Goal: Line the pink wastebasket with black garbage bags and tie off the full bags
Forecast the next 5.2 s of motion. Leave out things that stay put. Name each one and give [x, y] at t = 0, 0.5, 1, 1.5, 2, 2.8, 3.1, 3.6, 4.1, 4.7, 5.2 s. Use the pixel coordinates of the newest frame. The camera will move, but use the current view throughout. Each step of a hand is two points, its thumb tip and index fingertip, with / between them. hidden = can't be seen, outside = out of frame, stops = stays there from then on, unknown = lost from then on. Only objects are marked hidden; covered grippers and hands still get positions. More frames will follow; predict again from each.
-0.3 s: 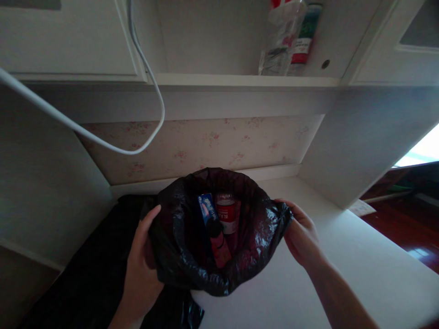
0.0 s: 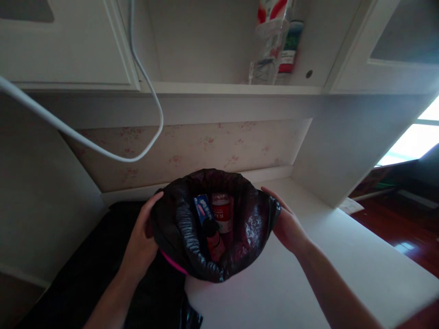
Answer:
black garbage bag filled with trash: [215, 226] [216, 221] [214, 224] [215, 228] [202, 235] [208, 234] [210, 216] [210, 218] [208, 222] [186, 250] [188, 256]
left hand: [178, 222]/[163, 195] [166, 182]/[168, 180] [166, 176]/[164, 171] [165, 170]/[160, 163] [128, 228]/[133, 212] [128, 258]/[127, 261] [100, 207]/[92, 209] [130, 200]/[124, 196] [145, 215]/[148, 202] [145, 262]/[151, 227] [159, 274]/[157, 238]
right hand: [263, 204]/[261, 190] [245, 176]/[241, 174] [246, 171]/[242, 163] [235, 166]/[232, 152] [273, 197]/[264, 180] [288, 200]/[290, 192] [299, 181]/[302, 183] [281, 176]/[276, 172] [248, 201]/[238, 180] [196, 244]/[167, 213] [210, 246]/[194, 245]

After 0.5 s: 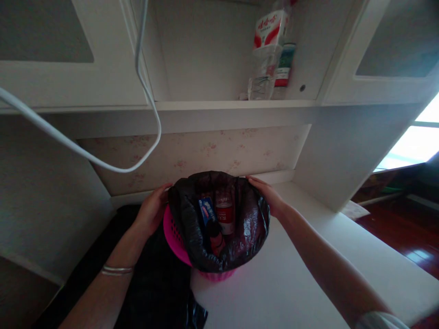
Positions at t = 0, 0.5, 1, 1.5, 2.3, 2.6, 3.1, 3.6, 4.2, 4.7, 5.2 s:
black garbage bag filled with trash: [219, 222] [218, 224] [219, 228] [206, 235] [212, 233] [214, 216] [214, 218] [212, 221] [193, 246] [194, 252] [203, 251]
left hand: [173, 185]/[174, 184] [174, 179]/[172, 175] [173, 174]/[168, 168] [142, 226]/[145, 212] [141, 254]/[140, 256] [118, 207]/[111, 209] [143, 201]/[137, 197] [156, 215]/[157, 204] [160, 253]/[164, 224] [168, 268]/[166, 236] [174, 277]/[178, 241]
right hand: [247, 180]/[243, 178] [247, 175]/[243, 167] [237, 170]/[234, 157] [272, 199]/[265, 183] [285, 202]/[288, 195] [295, 185]/[299, 187] [279, 180]/[275, 176] [248, 203]/[240, 184] [201, 241]/[175, 213] [214, 244]/[199, 243] [219, 238]/[211, 241]

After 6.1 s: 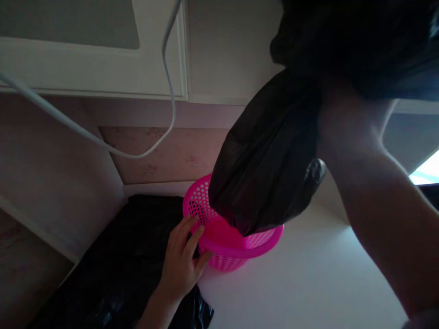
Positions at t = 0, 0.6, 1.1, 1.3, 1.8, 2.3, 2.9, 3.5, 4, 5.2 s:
black garbage bag filled with trash: hidden hidden [252, 296] [233, 281] [237, 271] [239, 271] [253, 275] [251, 268] [250, 269] [243, 263]
left hand: [207, 244]/[204, 227] [210, 259]/[206, 226] [235, 269]/[225, 238] [196, 219]/[188, 213] [151, 198]/[154, 196] [168, 217]/[160, 210] [133, 209]/[149, 199] [157, 204]/[158, 200] [176, 218]/[161, 211] [113, 195]/[119, 192]

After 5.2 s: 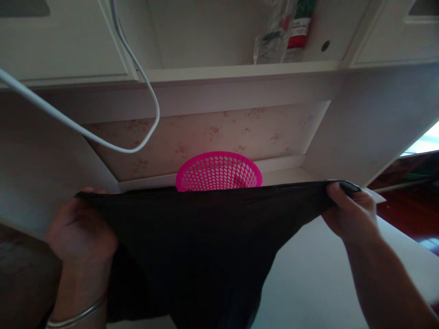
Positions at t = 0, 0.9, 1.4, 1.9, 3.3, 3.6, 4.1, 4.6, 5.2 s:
black garbage bag filled with trash: [214, 251] [215, 277] [229, 288] [230, 290] [231, 290] [235, 288] [237, 283] [233, 285] [228, 276]
left hand: [81, 195]/[87, 192] [170, 223]/[173, 231] [205, 234]/[213, 243] [217, 241]/[221, 238] [222, 260]/[222, 241] [237, 286]/[227, 242] [229, 245]/[223, 226] [228, 258]/[223, 250] [232, 286]/[243, 288]
right hand: [323, 182]/[323, 181] [268, 237]/[261, 236] [259, 250]/[228, 232] [233, 252]/[236, 254] [249, 220]/[243, 227] [259, 227]/[246, 236] [286, 232]/[259, 258] [235, 262]/[225, 237] [235, 257]/[225, 238]

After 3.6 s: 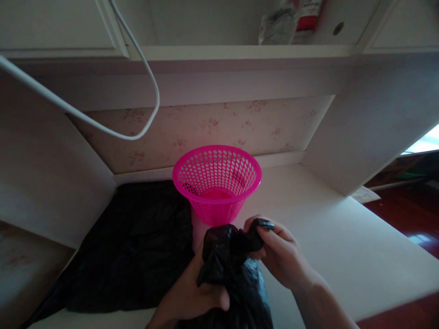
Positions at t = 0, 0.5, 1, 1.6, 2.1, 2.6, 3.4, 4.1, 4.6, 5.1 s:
black garbage bag filled with trash: [232, 283] [234, 279] [229, 280] [224, 270] [224, 269] [226, 272] [231, 271] [228, 262] [227, 276] [233, 269]
left hand: [233, 282]/[224, 236] [226, 240]/[220, 220] [225, 253]/[220, 244] [229, 281]/[239, 282] [243, 304]/[248, 300] [230, 281]/[241, 283] [238, 286]/[244, 284] [250, 306]/[258, 305] unknown
right hand: [259, 222]/[244, 232] [287, 228]/[257, 254] [232, 257]/[222, 232] [232, 252]/[222, 232] [242, 247]/[236, 247] [242, 258]/[232, 255] [246, 237]/[241, 245] [247, 209]/[242, 217] [249, 205]/[248, 212] [268, 220]/[274, 196]

